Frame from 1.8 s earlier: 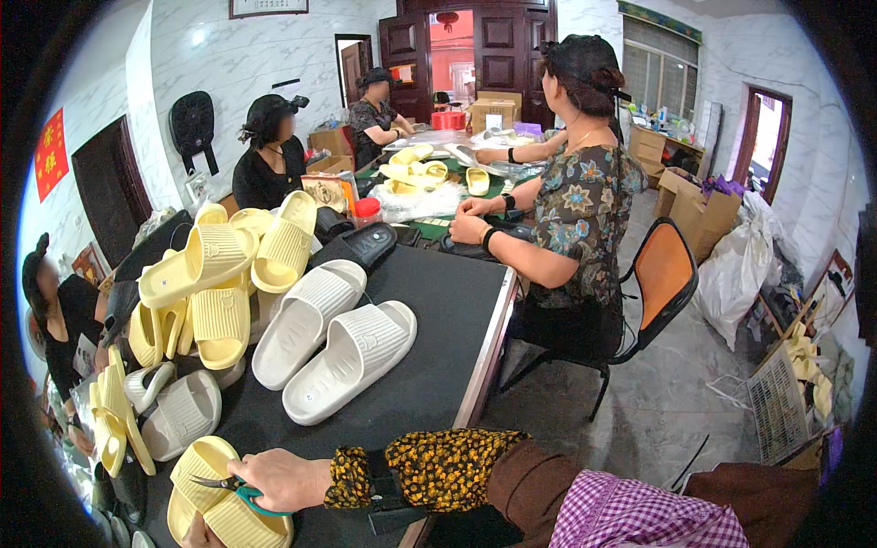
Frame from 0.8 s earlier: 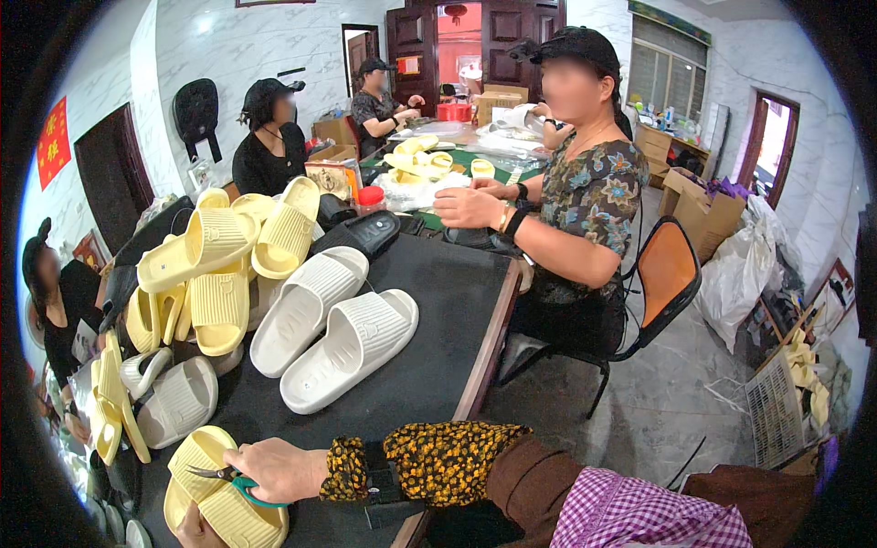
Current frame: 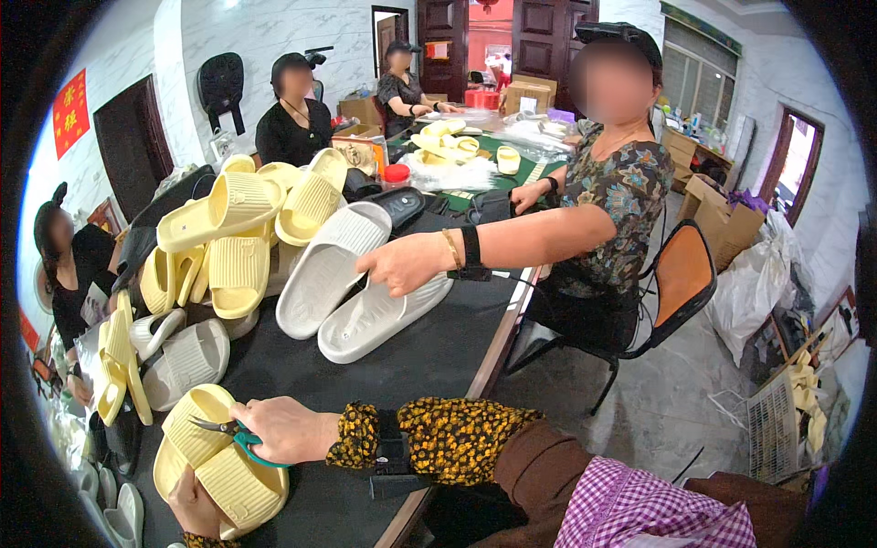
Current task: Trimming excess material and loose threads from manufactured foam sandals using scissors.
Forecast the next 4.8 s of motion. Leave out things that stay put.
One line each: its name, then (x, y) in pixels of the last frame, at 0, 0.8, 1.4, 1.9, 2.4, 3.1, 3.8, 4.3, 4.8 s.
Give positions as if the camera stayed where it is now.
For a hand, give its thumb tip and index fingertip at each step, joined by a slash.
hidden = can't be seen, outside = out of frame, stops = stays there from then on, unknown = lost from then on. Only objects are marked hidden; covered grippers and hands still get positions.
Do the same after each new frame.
teal-handled scissors: (241, 434) (243, 413) (240, 408) (237, 408) (236, 404) (239, 403) (239, 427) (241, 429) (234, 432)
pair of yellow foam sandals: (217, 463) (182, 469) (179, 465) (178, 461) (179, 462) (182, 465) (209, 474) (230, 474) (227, 474)
left hand: (200, 476)/(194, 457) (192, 480)/(183, 463) (195, 479)/(187, 464) (195, 479)/(187, 465) (196, 481)/(188, 466) (194, 480)/(185, 464) (209, 475)/(204, 465) (207, 485)/(204, 474) (180, 489)/(169, 481)
right hand: (256, 442)/(242, 414) (249, 424)/(237, 397) (246, 422)/(232, 392) (244, 422)/(228, 391) (242, 419)/(227, 390) (241, 419)/(227, 387) (245, 440)/(226, 412) stops

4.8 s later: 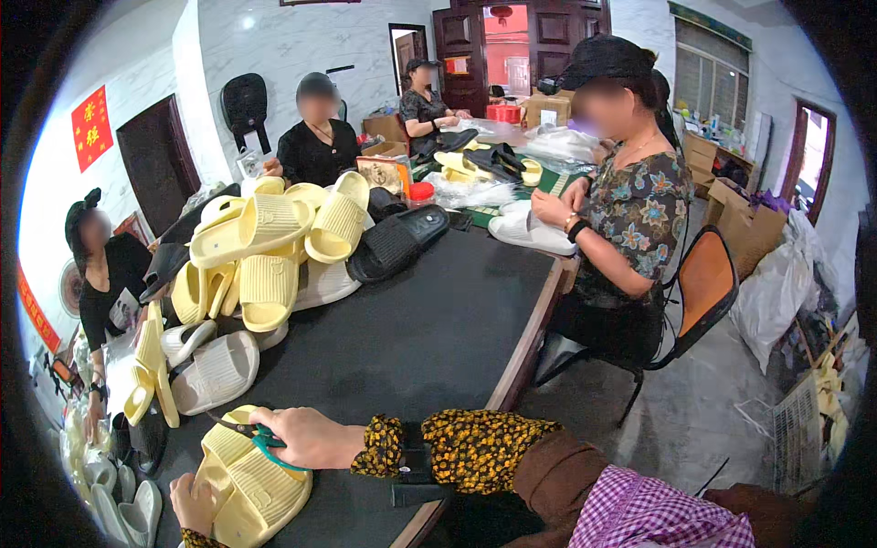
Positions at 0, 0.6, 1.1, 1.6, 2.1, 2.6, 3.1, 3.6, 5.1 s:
teal-handled scissors: (260, 436) (253, 441) (254, 442) (246, 447) (243, 442) (254, 450) (274, 401) (286, 382) (283, 424)
pair of yellow foam sandals: (251, 475) (261, 471) (280, 476) (320, 466) (323, 465) (321, 404) (349, 358) (367, 360) (367, 360)
left hand: (202, 487)/(191, 480) (227, 490)/(214, 486) (272, 543)/(248, 497) outside/(291, 499) outside/(327, 533) (336, 516)/(318, 459) (370, 427)/(356, 395) (380, 423)/(373, 400) (141, 546)/(147, 543)
right hand: (265, 446)/(253, 418) (262, 451)/(247, 424) (267, 451)/(253, 426) (262, 464)/(248, 435) (254, 453)/(243, 426) (266, 459)/(242, 430) (276, 420)/(259, 388) (278, 400)/(266, 364) (277, 442)/(265, 412)

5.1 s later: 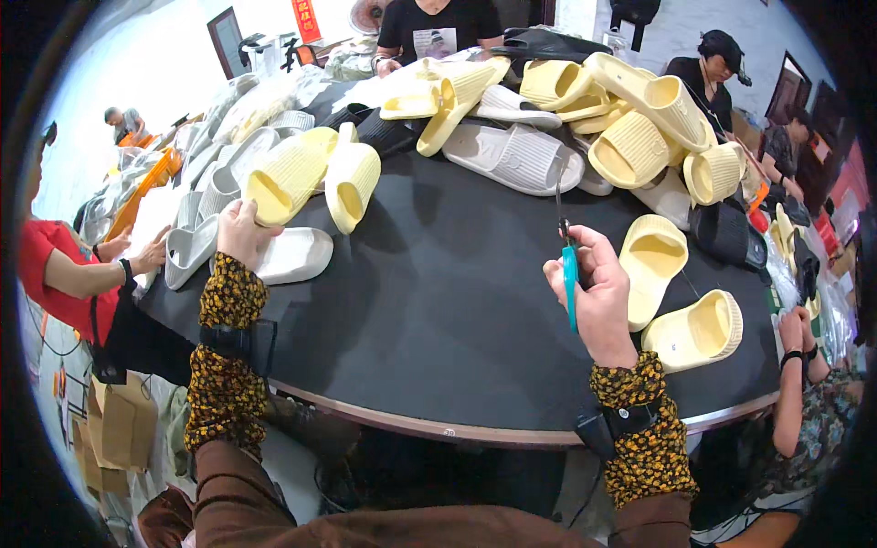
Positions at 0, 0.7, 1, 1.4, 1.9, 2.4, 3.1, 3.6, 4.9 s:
teal-handled scissors: (569, 260) (564, 261) (566, 261) (559, 259) (559, 255) (555, 249) (535, 260) (536, 260) (551, 267)
pair of yellow foam sandals: (315, 175) (298, 164) (300, 192) (300, 198) (307, 196) stops
left hand: (252, 200)/(262, 203) (245, 197)/(257, 184) (251, 223)/(263, 218) (242, 230)/(233, 214) outside unknown
right hand: (545, 266)/(563, 234) (543, 269)/(560, 235) (543, 268)/(562, 235) (536, 266)/(554, 235) (544, 264)/(560, 235) (541, 262)/(560, 238) (528, 276)/(538, 251) (524, 277)/(540, 249) (535, 281)/(550, 252)

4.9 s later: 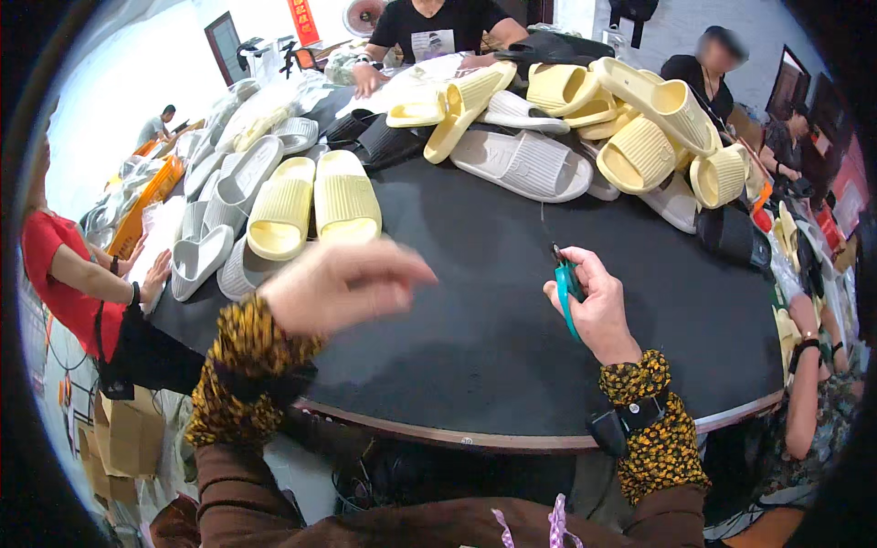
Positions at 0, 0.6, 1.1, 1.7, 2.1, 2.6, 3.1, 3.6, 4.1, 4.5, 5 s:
pair of yellow foam sandals: (315, 204) (320, 205) (389, 195) (464, 271) (449, 216) (445, 200) (454, 200) (459, 199) (466, 204) stops
left hand: (406, 297)/(421, 279) (320, 191)/(319, 169) (377, 174)/(372, 172) (468, 249)/(471, 242) (469, 224)/(460, 186) (453, 221)/(438, 178) (460, 238)/(440, 182) (464, 249)/(452, 191) (468, 271)/(474, 207) (463, 284)/(474, 221) (463, 280)/(474, 219)
right hand: (548, 286)/(562, 257) (544, 286)/(557, 258) (550, 280)/(565, 253) (553, 270)/(566, 242) (549, 276)/(563, 248) (543, 294)/(551, 266) (541, 294)/(554, 262) (548, 288)/(558, 259) (551, 279)/(566, 245) stops

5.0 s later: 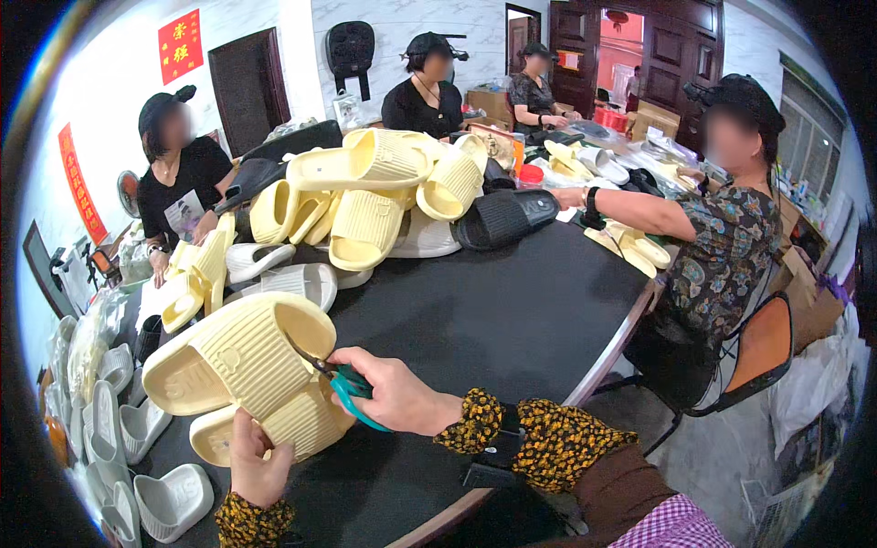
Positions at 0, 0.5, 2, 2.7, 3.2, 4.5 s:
teal-handled scissors: (340, 378) (339, 376) (343, 394) (350, 365) (361, 354) (342, 404)
pair of yellow foam sandals: (251, 379) (255, 378) (235, 378) (260, 389) (291, 409) (289, 427)
left hand: (285, 444)/(258, 392) (281, 443)/(254, 391) (254, 420)/(219, 378) (247, 415)/(230, 372) (267, 419)/(264, 385) (223, 406)/(226, 401)
right hand: (336, 398)/(332, 360) (334, 394)/(329, 356) (347, 412)/(336, 381) (343, 385)/(344, 355) (351, 365)/(356, 336) (352, 416)/(335, 388)

